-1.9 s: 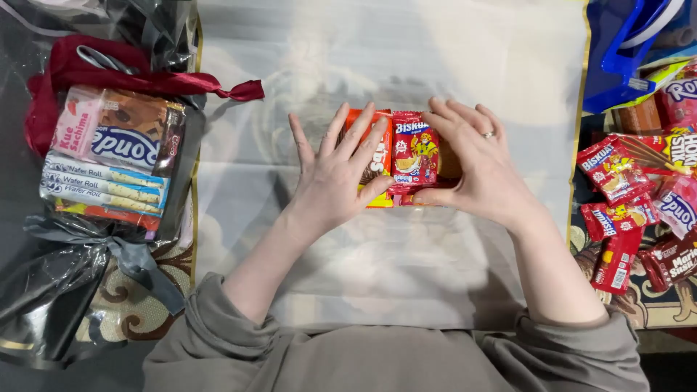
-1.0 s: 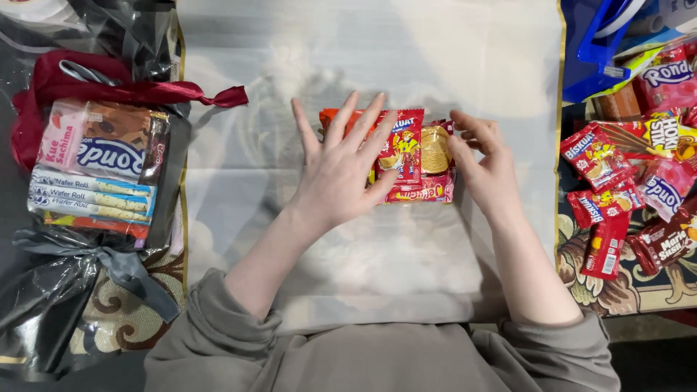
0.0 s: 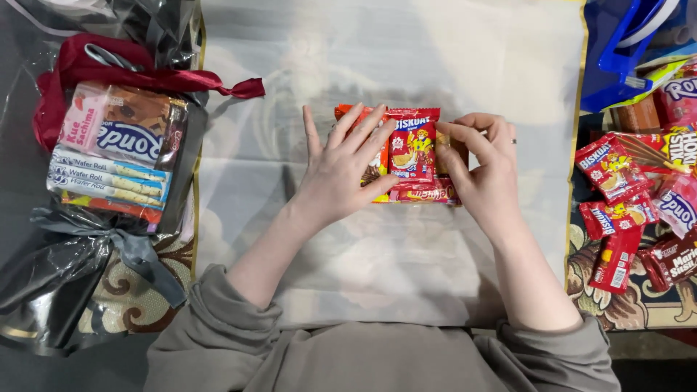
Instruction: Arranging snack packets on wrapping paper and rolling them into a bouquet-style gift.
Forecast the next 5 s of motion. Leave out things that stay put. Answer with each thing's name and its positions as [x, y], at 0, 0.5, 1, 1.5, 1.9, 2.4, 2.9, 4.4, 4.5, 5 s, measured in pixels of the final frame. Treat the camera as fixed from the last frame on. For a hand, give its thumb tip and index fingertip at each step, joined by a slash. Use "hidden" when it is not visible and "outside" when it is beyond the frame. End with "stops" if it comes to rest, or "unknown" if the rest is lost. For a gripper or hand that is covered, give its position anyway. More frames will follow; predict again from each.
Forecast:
left hand: [401, 177]/[394, 123] [394, 182]/[387, 123] [407, 182]/[405, 124] [331, 144]/[339, 117] [345, 158]/[349, 162] [388, 181]/[378, 132] [389, 183]/[378, 131] [424, 184]/[427, 137] stops
right hand: [443, 146]/[441, 125] [480, 153]/[475, 146] [463, 156]/[466, 168] [485, 154]/[470, 156] [457, 162]/[457, 153] [399, 195]/[411, 103] [411, 206]/[432, 124] [478, 183]/[453, 150] [438, 193]/[440, 157] [427, 196]/[437, 156]

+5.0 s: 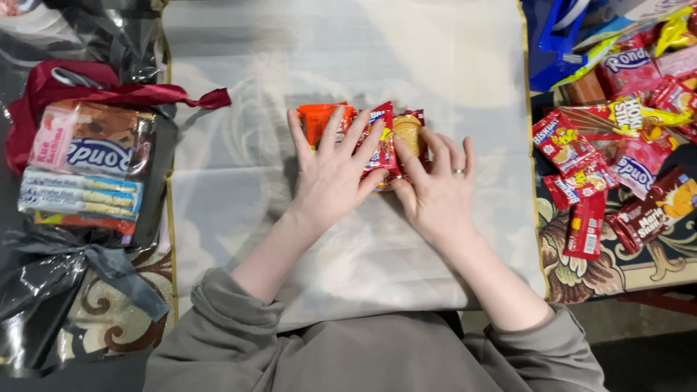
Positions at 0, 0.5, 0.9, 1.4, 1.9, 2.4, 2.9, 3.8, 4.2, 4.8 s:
left hand: [386, 166]/[383, 124] [386, 165]/[383, 125] [386, 163]/[382, 124] [352, 150]/[361, 115] [364, 182]/[359, 131] [323, 167]/[303, 117] [279, 133]/[267, 97] [341, 128]/[325, 88] [330, 153]/[307, 89] [326, 213]/[289, 148]
right hand: [390, 178]/[396, 139] [383, 177]/[393, 140] [384, 182]/[393, 141] [429, 159]/[427, 128] [411, 185]/[425, 156] [415, 191]/[421, 139] [430, 123]/[427, 93] [370, 131]/[359, 108] [382, 171]/[382, 100] [383, 256]/[388, 196]

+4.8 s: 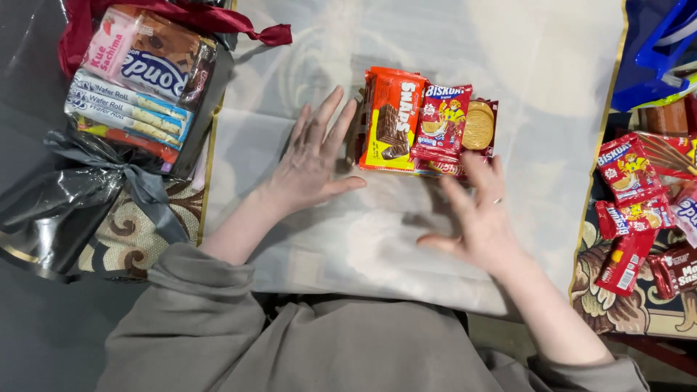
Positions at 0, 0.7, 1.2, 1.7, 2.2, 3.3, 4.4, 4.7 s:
white gold-edged wrapping paper: [406, 136] [404, 138] [410, 140] [405, 133] [403, 128] [404, 124] [399, 115] [397, 111]
left hand: [367, 185]/[350, 107] [360, 270]/[382, 251] [339, 251]/[361, 239] [253, 257]/[263, 253] [323, 212]/[331, 196] [242, 183]/[200, 163] [367, 206]/[335, 172] [365, 207]/[340, 169]
right hand: [420, 241]/[446, 180] [422, 270]/[418, 266] [512, 279]/[491, 245] [479, 279]/[471, 269] [457, 212]/[471, 203] [453, 194]/[479, 192] [505, 185]/[498, 175] [633, 174]/[669, 157]

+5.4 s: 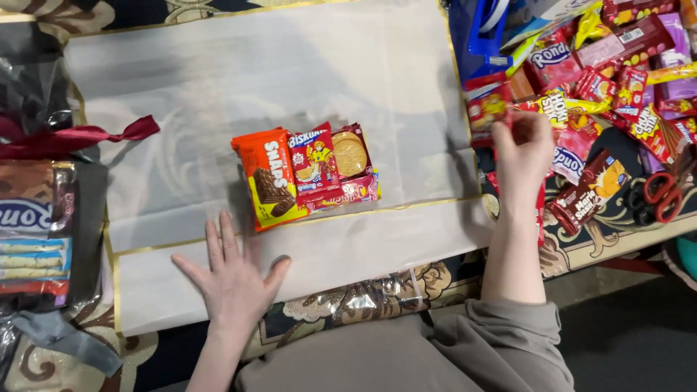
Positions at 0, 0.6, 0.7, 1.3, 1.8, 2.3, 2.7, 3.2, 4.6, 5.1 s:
small red Biskuat packet: [488, 109] [502, 137] [502, 137] hidden hidden hidden hidden hidden hidden hidden
Choki Stik packet: [542, 109] [531, 113] [532, 112] [559, 117] [619, 116] [515, 121] [492, 127] stops
brown cake in clear wrapper: [518, 85] [518, 85] [518, 85] [518, 85] [518, 85] [518, 85] [518, 85] [518, 85] [638, 99] [525, 102]
left hand: [287, 260]/[241, 227] [286, 259]/[244, 236] [287, 259]/[244, 237] [286, 259]/[243, 236] [287, 259]/[243, 238] [286, 260]/[238, 237] [285, 260]/[238, 233] [283, 259]/[246, 241] [285, 257]/[238, 229] [284, 259]/[242, 240]
right hand: [500, 125]/[509, 119] [554, 131]/[556, 137] [510, 139]/[542, 117] [537, 139]/[548, 113] [649, 140]/[668, 154] [544, 122]/[549, 110] [536, 105]/[573, 72] [577, 121]/[564, 113] [619, 110]/[655, 106] [559, 102]/[580, 81]

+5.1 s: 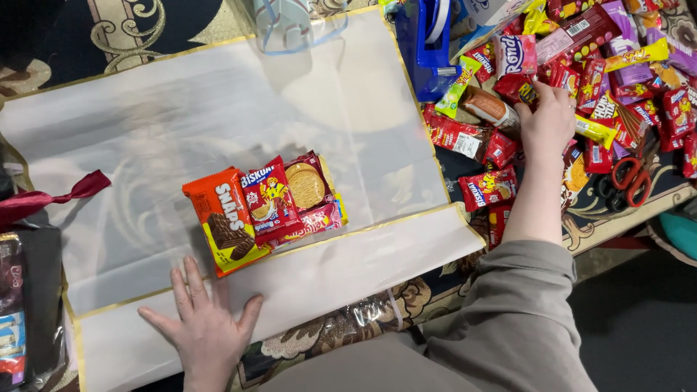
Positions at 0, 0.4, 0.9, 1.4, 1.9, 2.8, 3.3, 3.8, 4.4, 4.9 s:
long red Ritz packet: [517, 89] [528, 83] [577, 88] [522, 76] stops
large red Biskuat packet: hidden hidden hidden hidden hidden [596, 92] [525, 115] [408, 141] [325, 183] [461, 134]
left hand: [260, 296]/[216, 282] [259, 298]/[219, 282] [259, 298]/[220, 285] [260, 299]/[211, 275] [259, 299]/[213, 277] [263, 298]/[203, 270] [264, 294]/[217, 271] [264, 292]/[215, 265] [265, 295]/[228, 263] [266, 295]/[218, 264]
right hand: [520, 103]/[538, 81] [533, 93]/[534, 91] [594, 91]/[593, 90] [568, 104]/[582, 93] [579, 132]/[575, 121] [584, 117]/[601, 109] [559, 108]/[548, 100] [422, 140]/[431, 122] [334, 178]/[338, 156] [474, 122]/[478, 105]

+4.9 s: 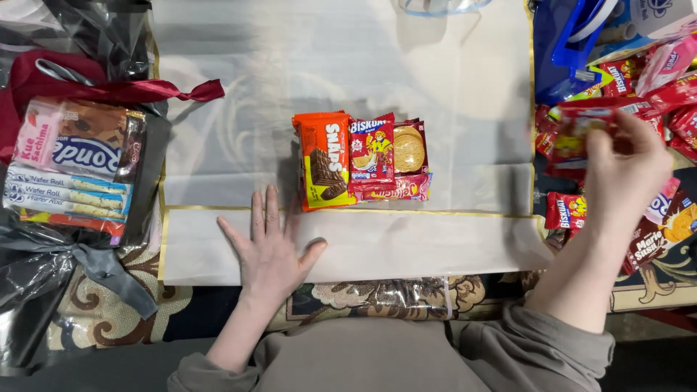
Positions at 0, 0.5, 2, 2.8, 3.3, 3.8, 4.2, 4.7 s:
large red Biskuat packet: [583, 139] [612, 150] stops
left hand: [327, 242]/[291, 199] [323, 244]/[293, 197] [390, 178]/[382, 142] [334, 165]/[328, 123] [370, 166]/[367, 123] [386, 180]/[389, 136] [384, 179]/[386, 136] [392, 194]/[387, 138]
right hand: [602, 131]/[613, 113] [411, 183]/[428, 121] [393, 172]/[404, 125] [369, 190]/[355, 157] [411, 190]/[410, 129] [408, 194]/[412, 130] [427, 188]/[434, 186] [426, 189]/[434, 177]

